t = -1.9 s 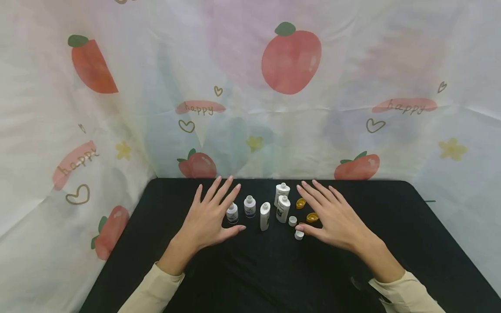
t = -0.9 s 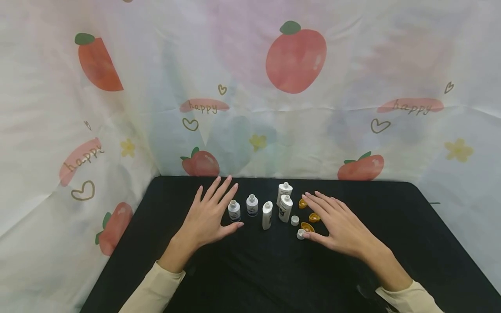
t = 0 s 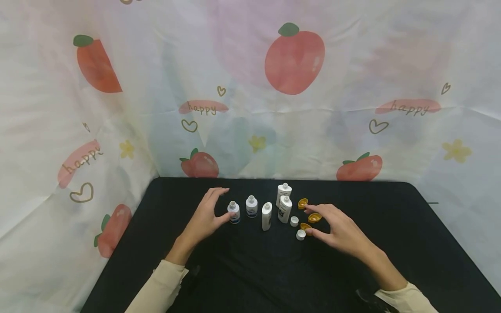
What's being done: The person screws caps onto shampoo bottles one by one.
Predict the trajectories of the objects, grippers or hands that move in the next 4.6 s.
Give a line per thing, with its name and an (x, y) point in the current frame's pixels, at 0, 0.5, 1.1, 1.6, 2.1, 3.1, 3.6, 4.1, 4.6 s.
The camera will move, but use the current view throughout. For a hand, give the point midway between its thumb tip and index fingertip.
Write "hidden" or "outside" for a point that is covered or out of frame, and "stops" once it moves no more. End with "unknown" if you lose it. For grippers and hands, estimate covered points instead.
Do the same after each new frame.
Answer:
left hand: (240, 201) (241, 202) (242, 206) stops
right hand: (315, 221) (312, 224) (312, 228) (310, 230) (309, 233) stops

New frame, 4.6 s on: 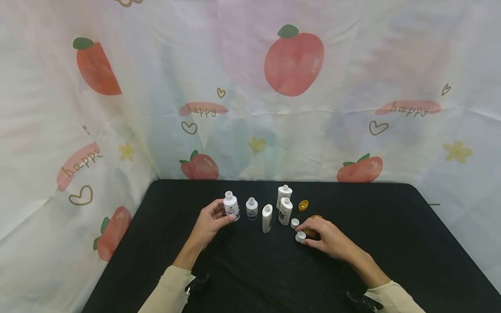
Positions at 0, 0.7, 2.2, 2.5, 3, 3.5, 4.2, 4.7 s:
small round white shampoo bottle: (231, 205) (233, 197) (243, 193) (246, 193) (252, 193) (259, 194) stops
white screw cap: (301, 237) (301, 220) (287, 185) (282, 183) (274, 179) (268, 176) (263, 179) (264, 178)
left hand: (242, 210) (243, 202) (253, 197) (256, 198) (261, 198) (268, 199) stops
right hand: (309, 236) (308, 220) (295, 187) (291, 184) (284, 179) (278, 176) (272, 180) (270, 179)

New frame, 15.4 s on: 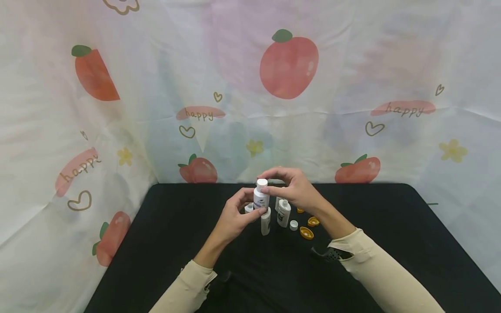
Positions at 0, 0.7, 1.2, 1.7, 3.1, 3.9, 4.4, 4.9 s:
small round white shampoo bottle: (261, 199) (253, 205) (250, 208) (248, 210) (231, 226) (221, 237) (219, 238) (217, 239)
white screw cap: (262, 183) (254, 191) (250, 195) (248, 197) (230, 216) (219, 227) (216, 228) (215, 230)
left hand: (271, 201) (264, 201) (260, 206) (260, 208) (241, 223) (231, 234) (228, 235) (227, 236)
right hand: (270, 185) (263, 193) (259, 197) (260, 198) (238, 217) (227, 227) (225, 228) (223, 229)

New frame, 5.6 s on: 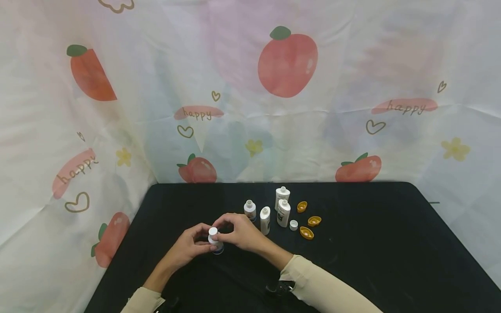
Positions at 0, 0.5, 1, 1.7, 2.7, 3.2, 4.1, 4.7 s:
left hand: (226, 239) (225, 241) (226, 239) (226, 217) (240, 204) (245, 208) (254, 208) (258, 209)
right hand: (222, 232) (222, 234) (225, 233) (248, 224) (297, 207) (308, 211) (305, 216) (303, 223)

